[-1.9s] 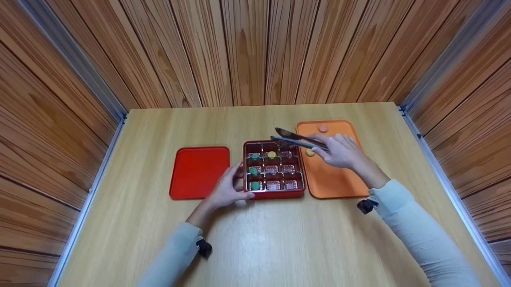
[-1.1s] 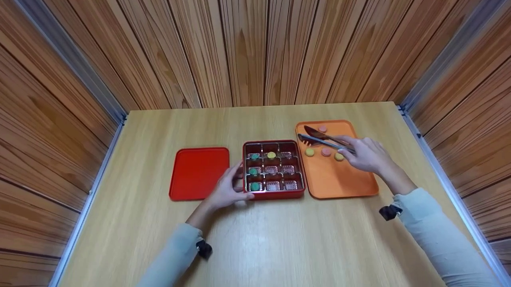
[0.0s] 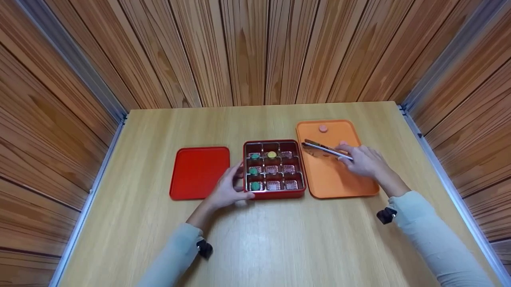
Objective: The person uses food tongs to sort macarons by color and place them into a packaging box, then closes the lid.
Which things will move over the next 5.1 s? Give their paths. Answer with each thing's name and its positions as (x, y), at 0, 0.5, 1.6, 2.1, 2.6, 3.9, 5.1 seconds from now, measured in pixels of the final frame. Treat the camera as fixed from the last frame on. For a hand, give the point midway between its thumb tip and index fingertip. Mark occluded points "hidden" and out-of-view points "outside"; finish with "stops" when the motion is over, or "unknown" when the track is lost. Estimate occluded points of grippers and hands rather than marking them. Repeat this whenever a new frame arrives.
metal food tongs: (328, 150) (330, 147) (311, 147) (298, 155) (291, 160) (319, 147) (357, 152)
right hand: (339, 156) (342, 153) (326, 153) (313, 159) (305, 163) (332, 153) (371, 159)

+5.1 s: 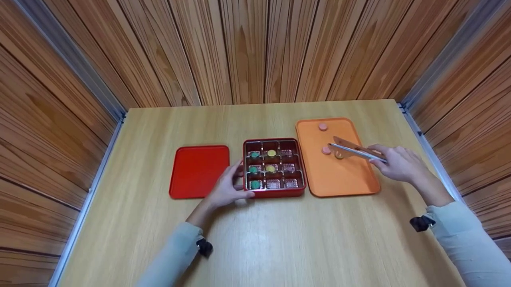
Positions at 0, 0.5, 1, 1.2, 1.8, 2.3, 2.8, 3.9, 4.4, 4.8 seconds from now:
metal food tongs: (357, 150) (358, 154) (358, 154) (358, 149) (348, 145) (331, 148) (315, 157) (292, 174) (291, 175) (296, 165)
yellow macaron: (339, 155) (339, 155) (339, 154) (338, 150) hidden hidden hidden hidden (274, 185) (274, 185)
right hand: (371, 157) (371, 161) (371, 161) (372, 158) (362, 153) (345, 154) (332, 160) (309, 176) (309, 178) (313, 169)

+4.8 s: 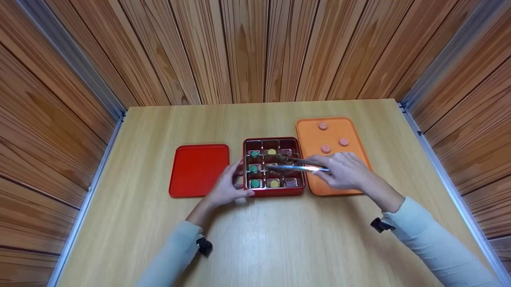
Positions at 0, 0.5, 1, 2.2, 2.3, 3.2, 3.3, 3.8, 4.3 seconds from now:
metal food tongs: (296, 164) (318, 145) (336, 141) (343, 148) (343, 148) (344, 147) (344, 146) (338, 140) (325, 138)
right hand: (313, 168) (332, 151) (350, 148) (357, 155) (356, 155) (357, 155) (356, 154) (352, 147) (340, 146)

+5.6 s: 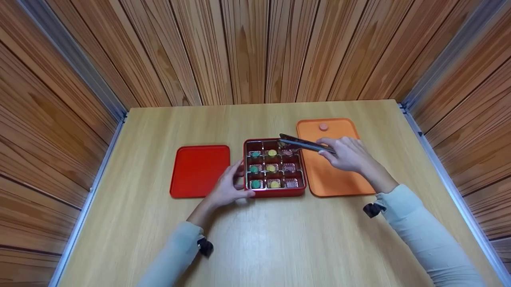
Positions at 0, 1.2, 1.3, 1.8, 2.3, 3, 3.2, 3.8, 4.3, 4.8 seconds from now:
metal food tongs: (307, 144) (329, 123) (330, 121) (333, 122) (334, 125) (336, 126) (337, 126) (334, 125) (326, 133) (321, 145)
pink macaron: (323, 127) (323, 127) (323, 127) (323, 127) (323, 127) (323, 126) (323, 123) (318, 122) (309, 129) hidden
right hand: (321, 149) (342, 130) (343, 129) (345, 129) (348, 134) (347, 135) (348, 134) (347, 133) (341, 140) (337, 151)

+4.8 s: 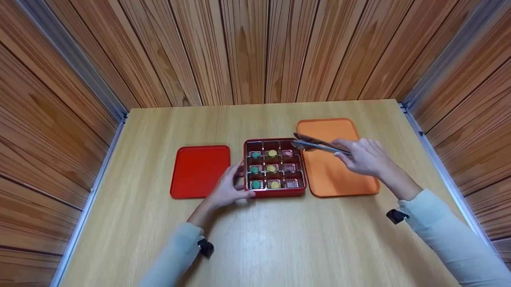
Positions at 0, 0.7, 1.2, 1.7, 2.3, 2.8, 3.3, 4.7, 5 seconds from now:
metal food tongs: (321, 145) (310, 159) (311, 159) (326, 148) (345, 143) (357, 142) (360, 142) (358, 142) (351, 142)
pink macaron: (344, 142) (344, 142) (344, 142) (344, 142) (344, 142) (344, 142) (344, 142) (339, 138) (332, 139)
right hand: (337, 151) (328, 163) (327, 163) (340, 154) (359, 150) (369, 150) (374, 151) (369, 151) (364, 151)

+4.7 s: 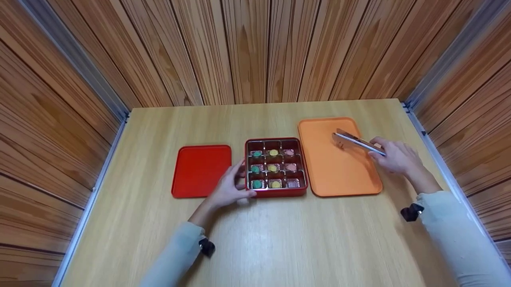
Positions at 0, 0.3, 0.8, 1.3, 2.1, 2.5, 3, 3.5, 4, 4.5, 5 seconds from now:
metal food tongs: (360, 142) (353, 142) (338, 146) (327, 155) (315, 172) (315, 175) (315, 175) (321, 161) (340, 149) (361, 142) (377, 136)
pink macaron: (341, 137) (334, 139) (317, 143) hidden hidden hidden (294, 183) stops
right hand: (371, 151) (366, 151) (353, 153) (341, 160) (332, 176) (331, 179) (330, 179) (336, 167) (354, 156) (375, 152) (387, 145)

